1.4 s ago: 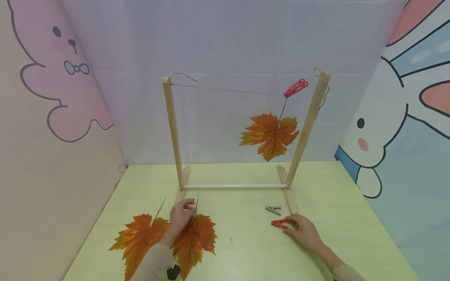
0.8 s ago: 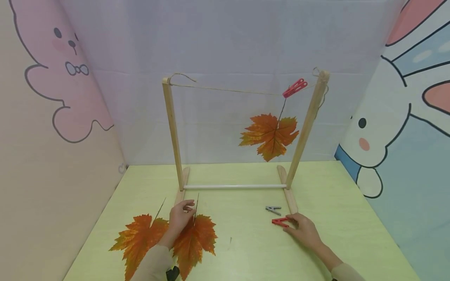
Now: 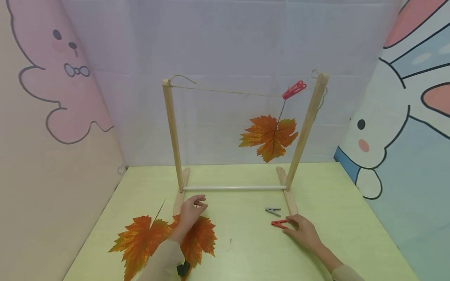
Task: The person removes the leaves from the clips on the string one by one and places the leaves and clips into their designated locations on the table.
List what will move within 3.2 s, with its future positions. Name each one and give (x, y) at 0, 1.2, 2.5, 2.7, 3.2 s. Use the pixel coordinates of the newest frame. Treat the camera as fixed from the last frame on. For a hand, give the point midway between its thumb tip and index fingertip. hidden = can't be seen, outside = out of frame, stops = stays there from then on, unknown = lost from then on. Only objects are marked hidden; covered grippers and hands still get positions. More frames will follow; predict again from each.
left hand: (205, 201) (239, 154) (267, 108) (273, 106) (281, 108)
right hand: (283, 225) (283, 195) (290, 115) (295, 106) (300, 96)

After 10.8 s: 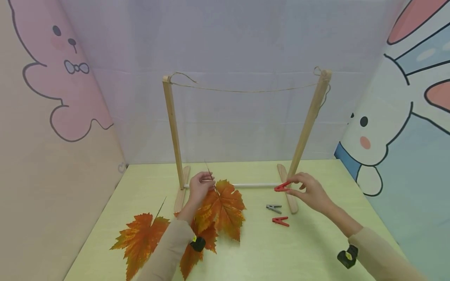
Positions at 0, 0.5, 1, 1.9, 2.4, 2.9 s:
orange maple leaf: (222, 208) (222, 213) (221, 220) (219, 224) stops
red plastic clothespin: (283, 187) (282, 194) (282, 197) (281, 207) (279, 219) (276, 226)
left hand: (213, 179) (208, 185) (205, 196) (202, 202) stops
right hand: (286, 188) (285, 193) (284, 197) (284, 207) (281, 219) (278, 225)

